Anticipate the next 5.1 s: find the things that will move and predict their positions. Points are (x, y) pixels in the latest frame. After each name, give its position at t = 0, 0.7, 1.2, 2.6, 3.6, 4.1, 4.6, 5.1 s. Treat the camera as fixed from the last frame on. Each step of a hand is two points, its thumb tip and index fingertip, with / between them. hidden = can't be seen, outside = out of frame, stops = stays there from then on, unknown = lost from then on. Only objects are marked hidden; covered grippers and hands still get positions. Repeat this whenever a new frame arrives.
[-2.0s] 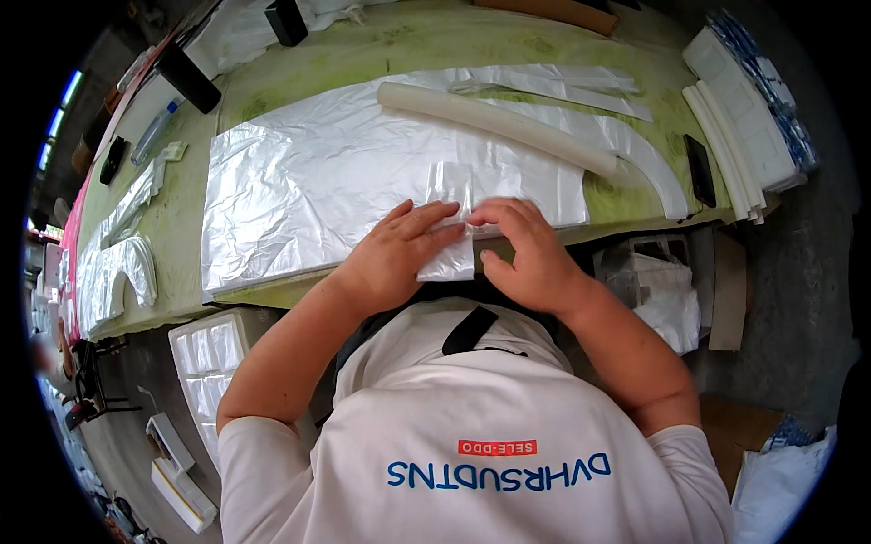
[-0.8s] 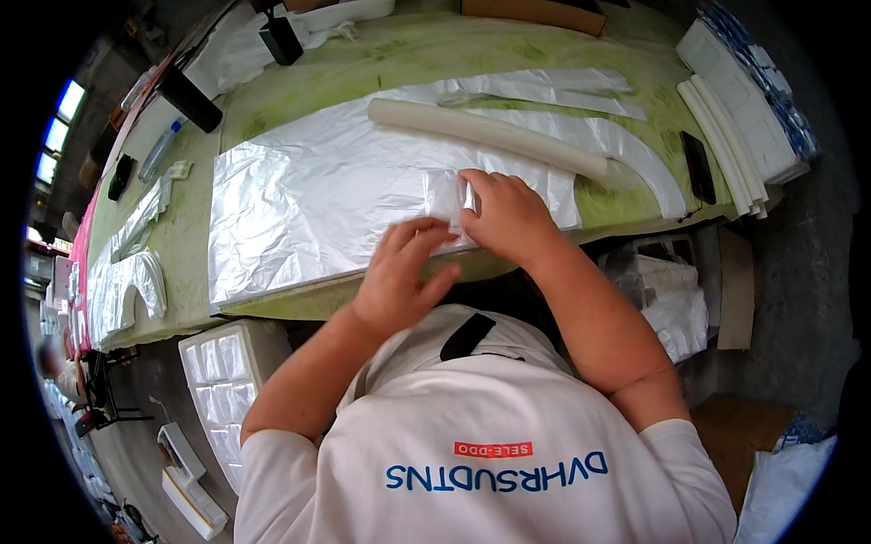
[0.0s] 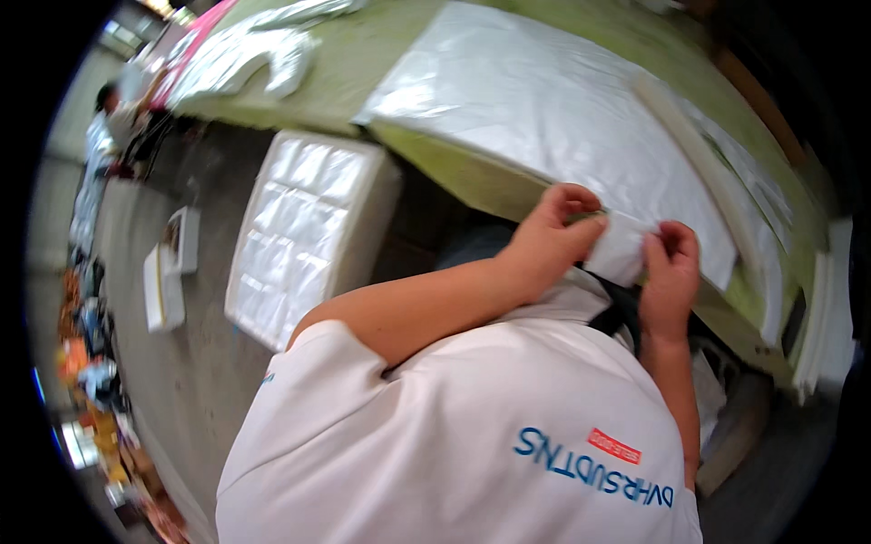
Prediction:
white rolling tube: (708, 166) (708, 166) (708, 166) (644, 203) (597, 180) stops
thin white plastic bag: (621, 248) (267, 214) (262, 308) hidden hidden hidden hidden hidden
thin white plastic bag: (572, 122) (572, 122) (572, 122) (572, 122) (671, 211) (684, 189) (640, 184) (605, 155)
left hand: (601, 223)/(597, 208) (255, 218)/(262, 211) (262, 313)/(264, 309) (674, 219)/(692, 184) (713, 228)/(704, 219) (747, 170)/(735, 159) (533, 82)/(528, 58) (600, 167)/(619, 134)
right hand: (646, 234)/(655, 223) (593, 236)/(591, 221) (584, 234)/(580, 222) (651, 281)/(659, 269) (699, 297)/(712, 286) (719, 219)/(741, 192) (783, 295)/(784, 289) (651, 245)/(665, 219)

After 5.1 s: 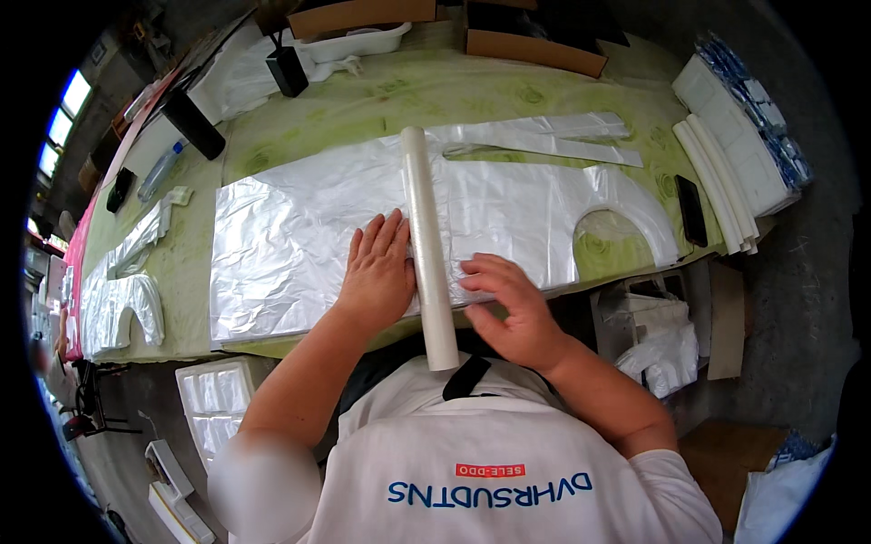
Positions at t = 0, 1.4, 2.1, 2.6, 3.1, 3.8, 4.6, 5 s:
white rolling tube: (427, 245) (388, 247) (383, 251) (391, 242) (380, 246) (280, 264) (213, 284) (372, 284)
thin white plastic bag: (422, 224) (419, 199) (391, 204) (389, 207) (358, 194) (274, 246) (206, 266) (365, 261)
left hand: (404, 262)/(403, 219) (411, 281)/(410, 233) (394, 283)/(392, 233) (406, 271)/(392, 228) (379, 253)/(394, 227) (253, 300)/(250, 261) (221, 320)/(195, 290) (370, 343)/(347, 298)
right hand: (475, 310)/(470, 284) (426, 253)/(418, 227) (647, 159)/(655, 149) (459, 202)/(463, 164) (348, 289)/(329, 269) (440, 354)/(428, 347) (457, 354)/(448, 349) (434, 340)/(421, 322)

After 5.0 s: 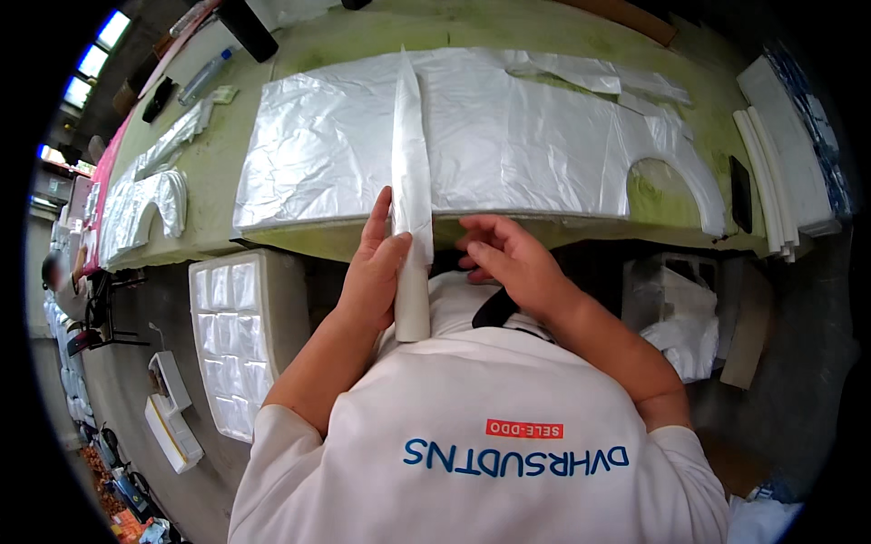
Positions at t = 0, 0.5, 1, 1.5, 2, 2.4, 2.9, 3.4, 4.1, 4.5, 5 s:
white rolling tube: (411, 197) (415, 199) (460, 178) (501, 199) (495, 177) (531, 234) (638, 290) (515, 151) (556, 100) stops
thin white plastic bag: (411, 163) (420, 172) (446, 155) (478, 178) (472, 156) (473, 164) (478, 154) (482, 184) (481, 196) (469, 155) (474, 178)
left hand: (403, 237)/(386, 192) (419, 266)/(382, 219) (471, 257)/(452, 195) (431, 66)/(423, 53) (431, 73)/(427, 83) (425, 75)/(417, 81) (442, 76)/(421, 48) (470, 245)/(512, 208) (474, 222)/(469, 153) (464, 189)/(455, 120) (480, 224)/(482, 151)
right hand: (473, 245)/(461, 227) (425, 246)/(424, 254) (482, 215)/(469, 221) (536, 248)/(524, 249) (528, 233)/(521, 226) (575, 360)/(583, 324) (627, 374)/(646, 345) (601, 192)/(607, 159) (499, 205)/(494, 191) (489, 168)/(497, 164) (491, 190)/(497, 161)

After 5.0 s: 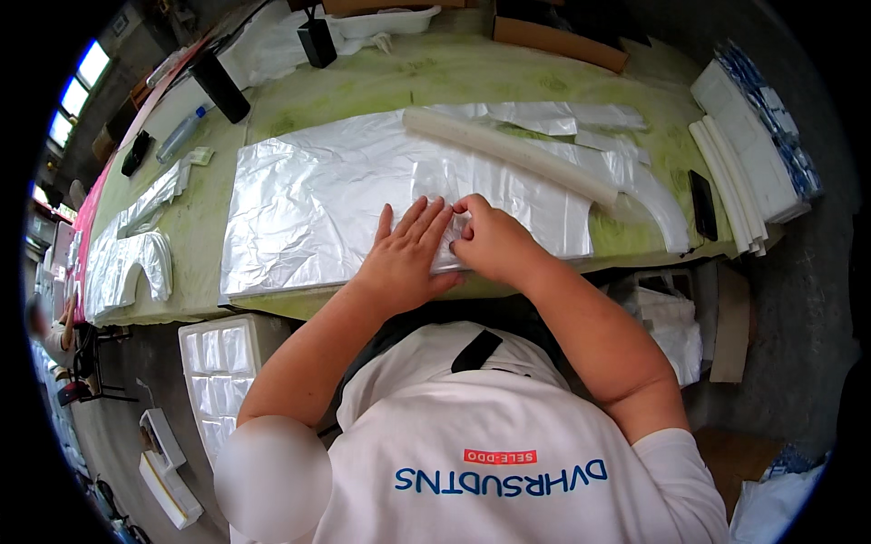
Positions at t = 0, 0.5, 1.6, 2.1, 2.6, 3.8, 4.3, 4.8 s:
thin white plastic bag: (442, 234) (464, 266) (462, 223) (446, 292) (438, 301) (272, 470) stops
left hand: (452, 279)/(447, 210) (426, 277)/(460, 247) (473, 259)/(467, 214) (446, 286)/(457, 279) (424, 298)/(418, 283) (260, 466)/(260, 462) (278, 475)/(275, 470) (284, 470)/(277, 468)
right hand: (460, 246)/(463, 216) (497, 267)/(479, 248) (482, 222)/(480, 187) (466, 292)/(458, 256) (462, 272)/(463, 255) (431, 300)/(423, 292) stops

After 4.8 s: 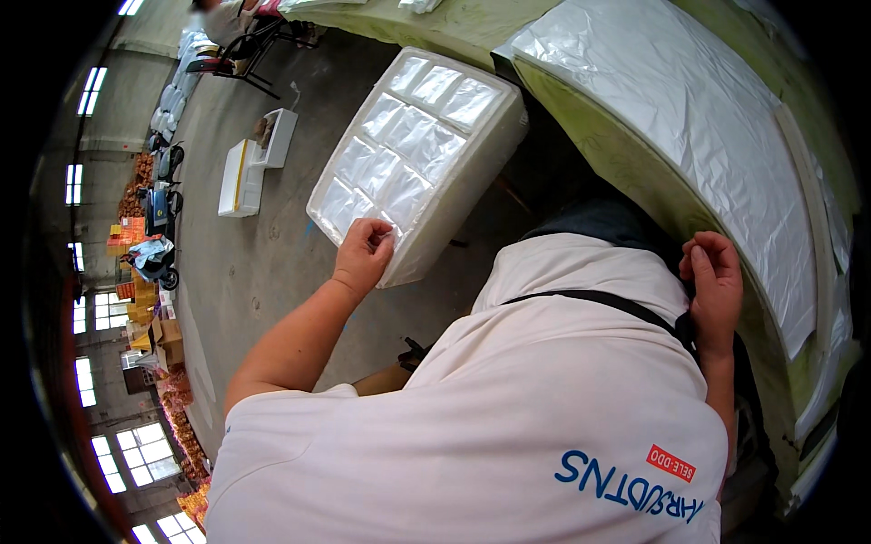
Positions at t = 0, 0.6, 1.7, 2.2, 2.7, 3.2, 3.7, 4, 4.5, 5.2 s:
white rolling tube: (812, 220) (812, 220) (787, 244) (794, 250) stops
thin white plastic bag: (708, 136) (708, 136) (708, 136) (757, 221) (758, 239) (743, 256) (759, 229) (764, 228) (758, 243) (743, 254)
left hand: (390, 240)/(386, 232) (467, 245)/(465, 235) (769, 268)/(797, 246) (783, 323)/(785, 305) (799, 306)/(798, 289) (839, 327)/(842, 287) (781, 318)/(782, 309) (794, 308)/(794, 299) (806, 296)/(805, 286) (835, 321)/(844, 284)
right hand: (695, 249)/(694, 236) (710, 263)/(713, 252) (739, 313)/(765, 290) (742, 362)/(750, 351) (813, 314)/(822, 315) (814, 317)/(833, 312) (823, 402)/(826, 395) (798, 446)/(802, 448) (780, 348)/(786, 348) (817, 305)/(845, 295)

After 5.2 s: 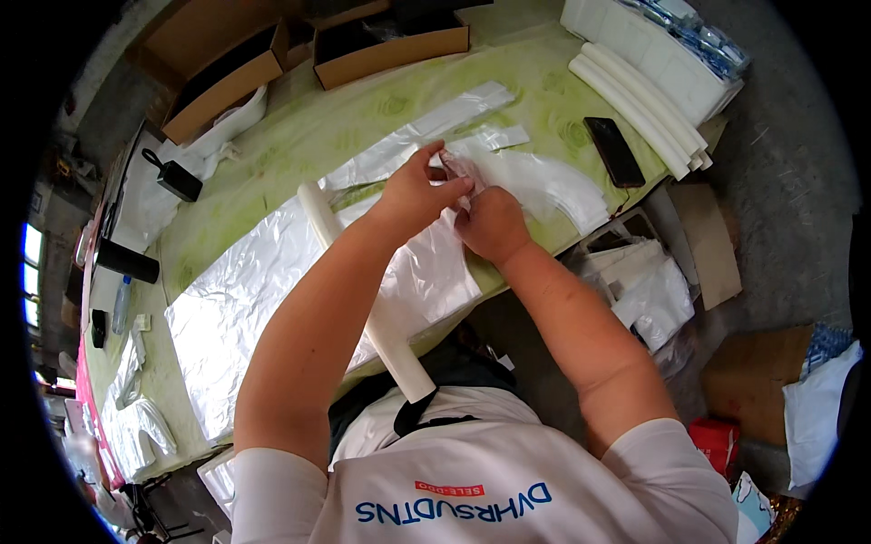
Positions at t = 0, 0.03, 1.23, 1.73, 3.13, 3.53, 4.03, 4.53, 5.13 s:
white rolling tube: (359, 292) (359, 292) (359, 292) (355, 291) (275, 333) (271, 336) (266, 337) (268, 338) (269, 344)
thin white plastic bag: (422, 258) (423, 256) (339, 263) (326, 273) (278, 281) (277, 292) (330, 285) (337, 278) (331, 288)
left hand: (469, 183)/(442, 149) (464, 180)/(440, 151) (354, 303)/(340, 270) (360, 313)/(337, 273) (298, 350)/(285, 320) (292, 363)/(283, 332) (289, 365)/(285, 341) stops
right hand: (457, 201)/(451, 150) (457, 201)/(451, 152) (443, 300)/(435, 274) (401, 355)/(379, 339) (290, 268)/(283, 220) (321, 279)/(303, 237) (435, 229)/(426, 186) (557, 151)/(560, 146) (504, 245)/(476, 221)

